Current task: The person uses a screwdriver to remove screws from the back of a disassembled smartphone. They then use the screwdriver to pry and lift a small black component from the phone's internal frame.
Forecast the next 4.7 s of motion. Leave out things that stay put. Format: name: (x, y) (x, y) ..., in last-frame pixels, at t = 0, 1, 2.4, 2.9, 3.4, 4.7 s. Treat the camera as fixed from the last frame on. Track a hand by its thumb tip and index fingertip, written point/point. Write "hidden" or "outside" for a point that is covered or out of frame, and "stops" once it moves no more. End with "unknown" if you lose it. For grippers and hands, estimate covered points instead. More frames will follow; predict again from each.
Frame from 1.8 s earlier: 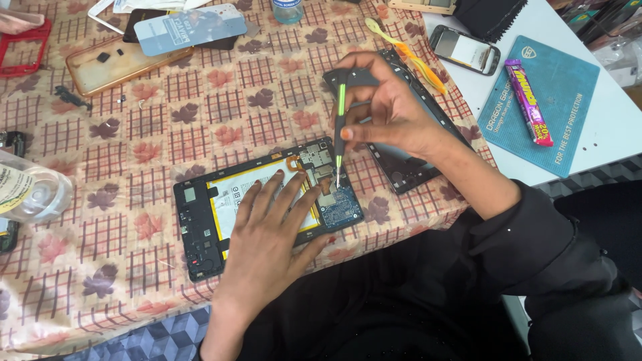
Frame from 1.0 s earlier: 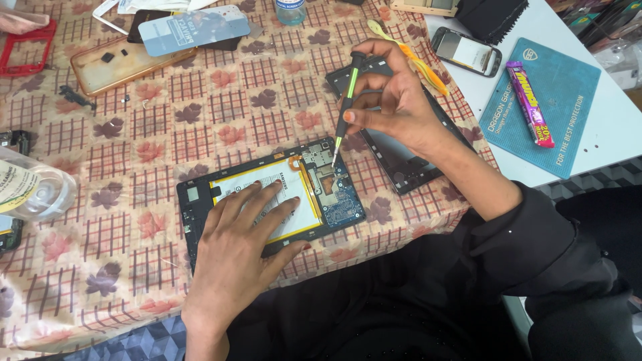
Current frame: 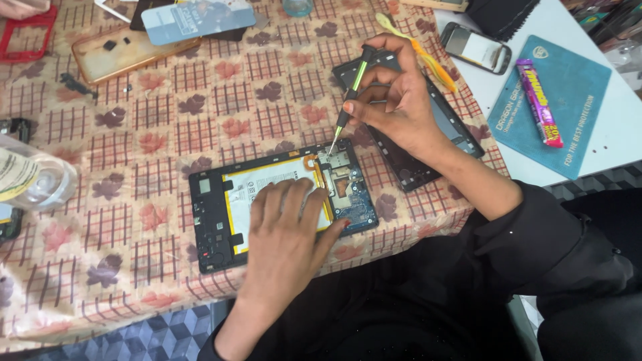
left hand: (343, 223)/(322, 192) (364, 219)/(327, 159) (361, 219)/(318, 159) (353, 212)/(330, 183) stops

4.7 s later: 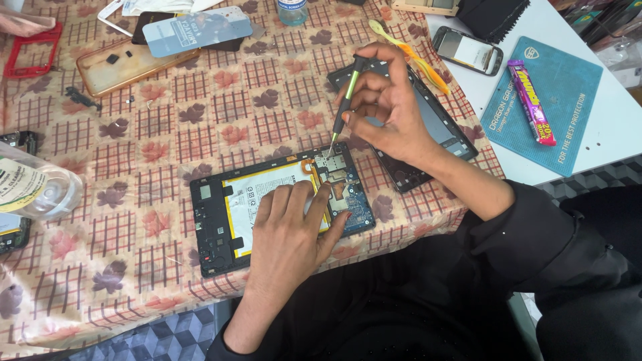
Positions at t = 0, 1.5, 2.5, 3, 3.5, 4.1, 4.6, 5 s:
green and black screwdriver: (344, 106) (338, 128) (330, 125) (362, 87) (354, 97) (344, 111) (350, 101) (350, 100)
right hand: (348, 117)/(363, 58) (327, 152)/(349, 104) (326, 154)/(339, 96) (353, 104)/(383, 46) (345, 113)/(369, 57) (341, 128)/(349, 79) (345, 118)/(360, 73) (348, 118)/(362, 62)

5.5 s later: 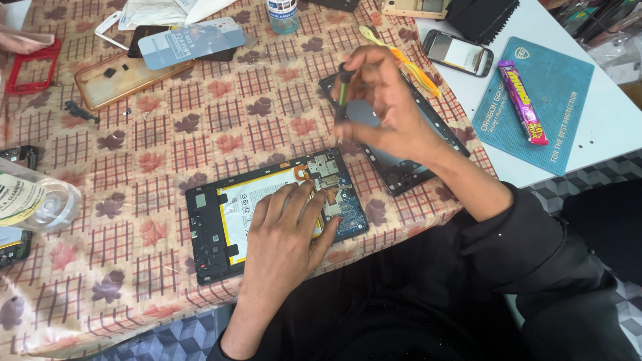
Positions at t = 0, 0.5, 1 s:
right hand: (339, 119)/(353, 74) (344, 123)/(352, 66) (341, 136)/(328, 129)

